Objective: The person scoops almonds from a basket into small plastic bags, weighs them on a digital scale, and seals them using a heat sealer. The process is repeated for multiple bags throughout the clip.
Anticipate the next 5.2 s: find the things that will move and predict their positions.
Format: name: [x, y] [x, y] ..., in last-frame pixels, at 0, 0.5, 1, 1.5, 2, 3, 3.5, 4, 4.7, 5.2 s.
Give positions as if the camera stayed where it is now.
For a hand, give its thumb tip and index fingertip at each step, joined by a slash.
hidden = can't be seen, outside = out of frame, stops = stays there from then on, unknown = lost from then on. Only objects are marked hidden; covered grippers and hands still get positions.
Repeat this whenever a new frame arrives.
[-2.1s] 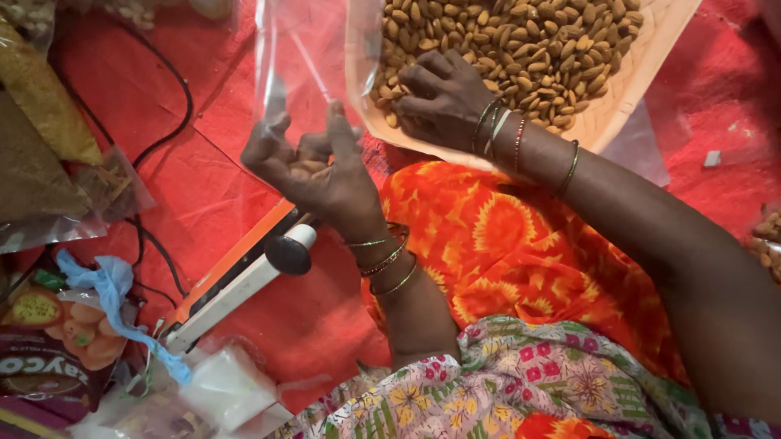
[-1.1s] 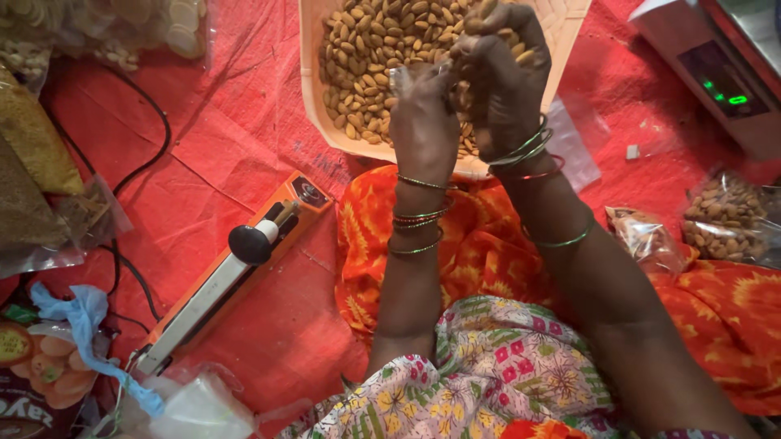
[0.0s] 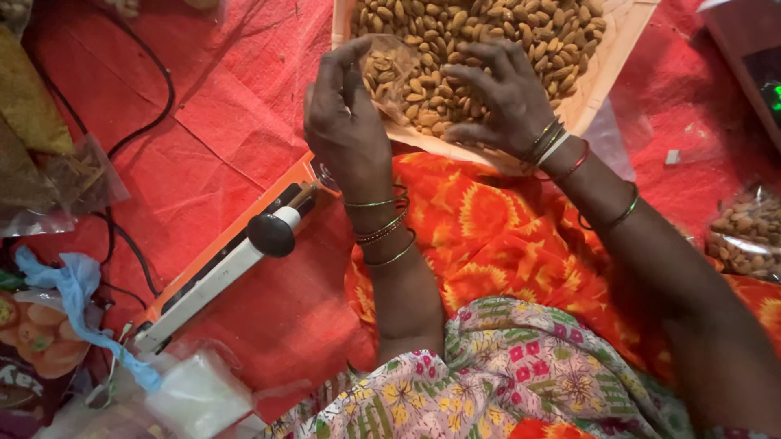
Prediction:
small clear plastic bag for almonds: [389, 76] [370, 86] [463, 70] [469, 73] [462, 80] [445, 52] [438, 41] [449, 27] [471, 76] outside
left hand: [354, 71]/[357, 43] [349, 123]/[332, 53] [449, 115]/[445, 40] [480, 87]/[461, 41] [466, 88]/[446, 48] [409, 66]/[425, 47] [427, 81]/[416, 45] [409, 72]/[414, 50] [440, 82]/[456, 61] [466, 59]/[458, 4]
right hand: [451, 137]/[450, 72] [392, 116]/[379, 85] [489, 52]/[496, 43] [506, 8]/[493, 14] [495, 32]/[463, 51] [512, 84]/[501, 78] [449, 137]/[461, 108] [510, 97]/[507, 86] [567, 47]/[529, 36] outside

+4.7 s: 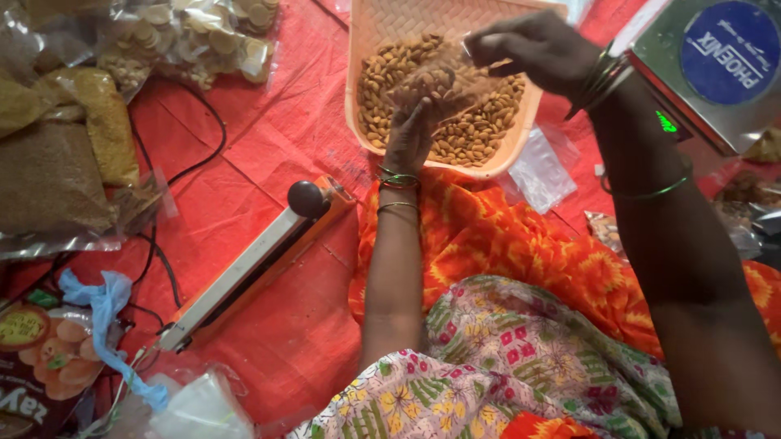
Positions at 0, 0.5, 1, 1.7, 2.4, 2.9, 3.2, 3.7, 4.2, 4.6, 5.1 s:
small clear plastic bag for almonds: [442, 83] [660, 59] hidden hidden [711, 51] [709, 36] [716, 48] hidden hidden hidden hidden
left hand: [427, 101]/[436, 89] [441, 82]/[434, 58] [435, 86]/[426, 69] [433, 130]/[428, 117] [425, 97]/[418, 96] [432, 88]/[427, 81] [441, 84]/[468, 81] [535, 159]/[556, 164] [533, 158]/[547, 173] [533, 155]/[535, 175] [536, 156]/[534, 179]
right hand: [482, 40]/[463, 41] [714, 45]/[714, 37] [774, 85]/outside [731, 124]/[747, 118] [721, 66]/[723, 57] [713, 58]/[711, 49] [737, 71]/[741, 62] [553, 190]/[546, 177] [569, 180]/[568, 173] [613, 143]/[615, 138] [714, 81]/[712, 88]

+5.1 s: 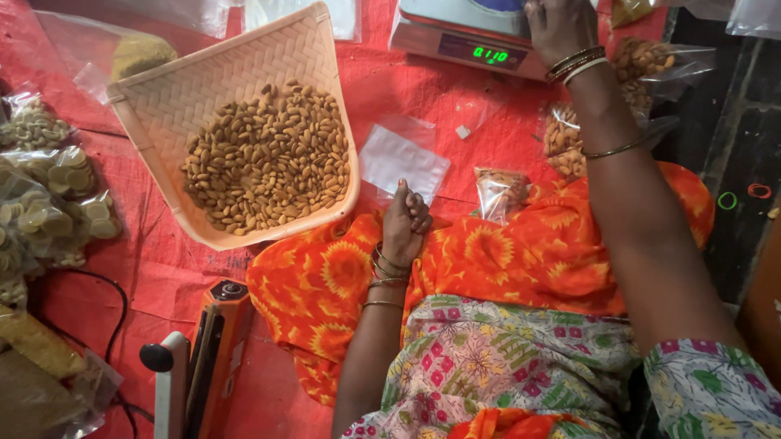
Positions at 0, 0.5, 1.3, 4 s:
handful of almonds: hidden hidden [405, 202] [365, 210]
left hand: [398, 183]/[408, 205] [399, 183]/[408, 206] [376, 191]/[402, 187] [337, 185]/[354, 204]
right hand: [531, 5]/[538, 9] [540, 6]/[548, 4] [416, 189]/[404, 177] [560, 42]/[562, 31]

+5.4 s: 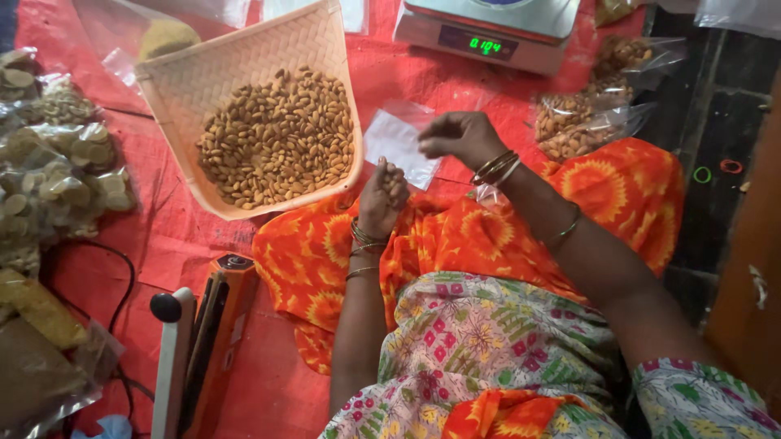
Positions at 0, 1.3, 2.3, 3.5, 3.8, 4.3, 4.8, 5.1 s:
left hand: [380, 162]/[390, 173] [382, 162]/[419, 153] [271, 177]/[265, 159] [332, 156]/[327, 158] [338, 160]/[333, 153] [350, 153]/[347, 152] [325, 153]/[329, 138] [332, 161]/[338, 154]
right hand: [428, 146]/[424, 137] [436, 170]/[424, 161] [442, 170]/[436, 165] [444, 176]/[436, 170] [444, 177]/[436, 171] [443, 178]/[436, 172] [444, 180]/[436, 173] [436, 175]/[430, 170]

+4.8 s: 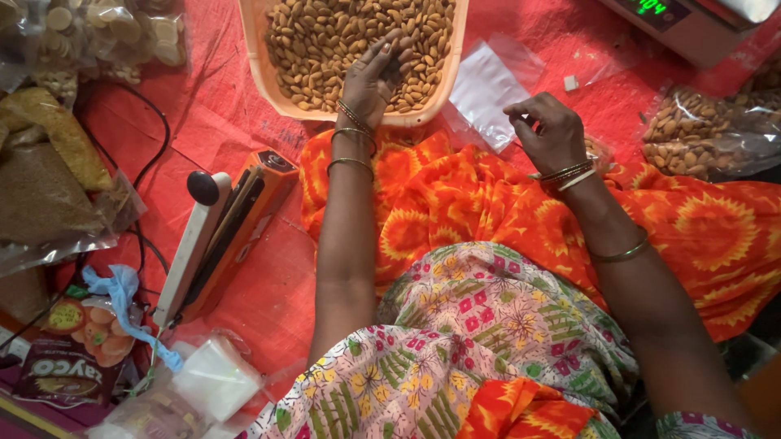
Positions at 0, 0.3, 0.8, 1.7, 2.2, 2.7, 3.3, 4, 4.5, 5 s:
small clear plastic bag for almonds: hidden hidden hidden hidden hidden [709, 63] [654, 75] stops
left hand: [385, 50]/[394, 32] [392, 63]/[400, 56] [598, 218]/[603, 213] [591, 367]/[596, 382] [565, 345]/[577, 359] [558, 346]/[570, 357] [559, 352]/[572, 361] [632, 374]/[641, 384] [683, 277]/[690, 276] [499, 83]/[503, 64]
right hand: [515, 122]/[510, 112] [507, 114]/[504, 106] [640, 20]/[646, 12] outside outside [731, 94]/[751, 91] [690, 94]/[680, 112] [505, 104]/[511, 97] [509, 111]/[511, 104] [590, 55]/[599, 48]

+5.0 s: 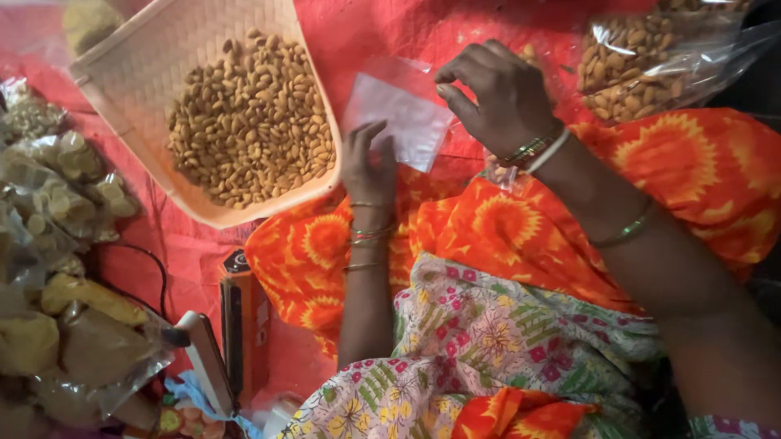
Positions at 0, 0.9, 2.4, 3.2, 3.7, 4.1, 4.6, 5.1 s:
empty clear plastic bag: [398, 119] [398, 124] [393, 111] [377, 195] [310, 185] [133, 192] [109, 211] [114, 213]
left hand: [388, 140]/[381, 124] [412, 162]/[407, 142] [316, 113]/[334, 141] [360, 177]/[378, 181] [339, 166]/[334, 166] [159, 168]/[157, 173] [157, 178]/[135, 200] [163, 182]/[143, 196]
right hand: [443, 94]/[448, 84] [426, 107]/[422, 84] [358, 92]/[363, 93] [395, 136]/[403, 140] [408, 110]/[415, 111] [343, 134]/[346, 127] [307, 174]/[277, 142] [210, 136]/[185, 116]

